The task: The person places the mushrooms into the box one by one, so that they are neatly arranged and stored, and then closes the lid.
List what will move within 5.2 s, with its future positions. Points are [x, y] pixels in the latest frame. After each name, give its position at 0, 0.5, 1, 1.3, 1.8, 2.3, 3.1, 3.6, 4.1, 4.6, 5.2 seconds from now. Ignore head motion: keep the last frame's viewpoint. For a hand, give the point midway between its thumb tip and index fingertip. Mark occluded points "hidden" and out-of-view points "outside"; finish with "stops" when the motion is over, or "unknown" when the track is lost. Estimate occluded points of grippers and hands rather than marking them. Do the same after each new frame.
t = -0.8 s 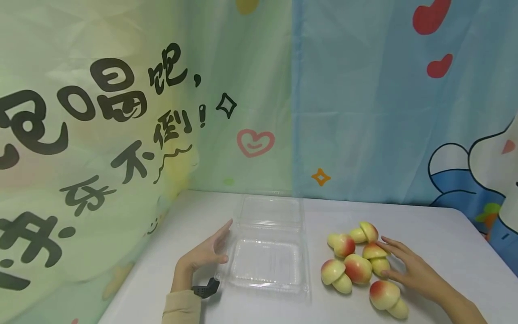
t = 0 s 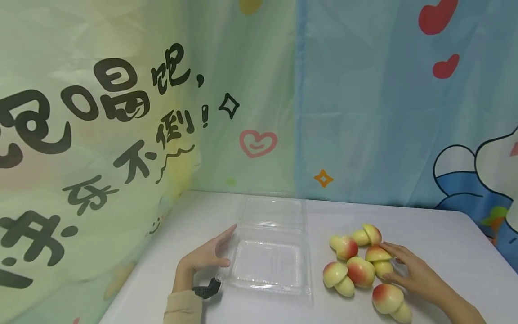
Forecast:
yellow toy mushroom with red-tipped cap: [380, 260] [380, 260] [381, 261] [381, 261] [387, 261] [376, 255] [317, 245] [280, 241] [263, 232] [252, 236] [251, 239]
right hand: [382, 256] [381, 257] [381, 258] [382, 260] [387, 259] [378, 254] [323, 244] [286, 239] [270, 231] [261, 234] [259, 238]

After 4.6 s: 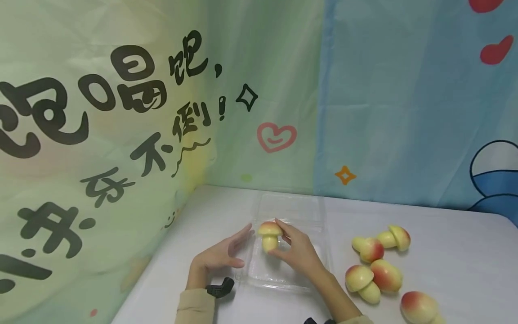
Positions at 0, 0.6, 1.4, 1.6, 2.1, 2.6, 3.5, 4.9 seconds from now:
right hand: [278, 234] [276, 237] [273, 239] [272, 241] [271, 238] [273, 240] [296, 225] [410, 222]

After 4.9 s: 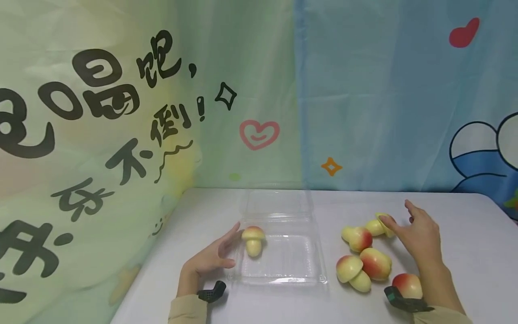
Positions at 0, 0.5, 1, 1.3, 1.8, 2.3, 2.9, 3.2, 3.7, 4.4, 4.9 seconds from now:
yellow toy mushroom with red-tipped cap: [380, 226] [382, 225] [384, 226] [386, 226] [387, 226] [386, 226] [391, 220] [394, 215] [378, 205] [331, 210] [314, 218]
right hand: [396, 207] [389, 216] [394, 217] [387, 221] [388, 224] [388, 224] [392, 218] [395, 213] [380, 203] [337, 210] [321, 217]

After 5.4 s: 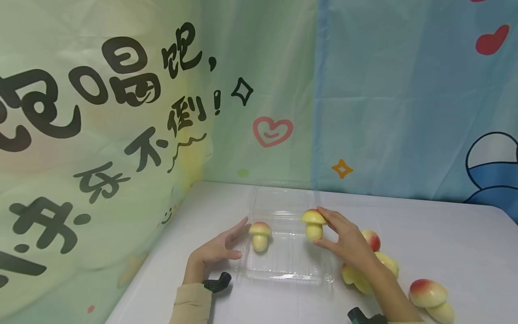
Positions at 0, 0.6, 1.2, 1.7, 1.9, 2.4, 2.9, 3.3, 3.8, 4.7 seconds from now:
yellow toy mushroom with red-tipped cap: [314, 224] [305, 227] [291, 221] [289, 221] [289, 222] [287, 228] [285, 231] [284, 232] stops
right hand: [320, 223] [312, 225] [298, 220] [296, 221] [296, 221] [295, 226] [293, 228] [292, 231] stops

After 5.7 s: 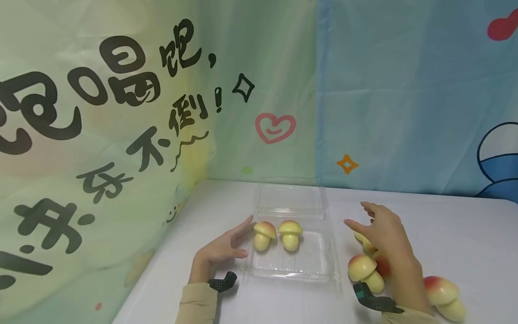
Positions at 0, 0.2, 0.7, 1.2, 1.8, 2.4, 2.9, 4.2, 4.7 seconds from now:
yellow toy mushroom with red-tipped cap: [367, 239] [367, 239] [370, 234] [370, 228] [363, 225] [364, 223] [363, 221] [365, 214] [352, 211]
right hand: [355, 211] [369, 221] [374, 228] [378, 222] [362, 221] [365, 219] [368, 220] [369, 214] [358, 212]

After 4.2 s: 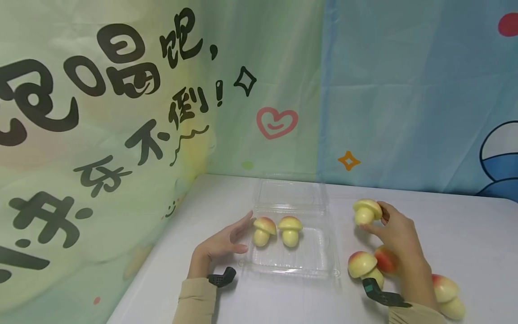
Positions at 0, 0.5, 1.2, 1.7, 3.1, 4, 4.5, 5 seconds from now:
yellow toy mushroom with red-tipped cap: [367, 212] [353, 209] [339, 210] [331, 213] [310, 243] [312, 236] [320, 224] [315, 228]
right hand: [370, 212] [359, 209] [346, 211] [336, 212] [311, 241] [312, 232] [318, 222] [317, 217]

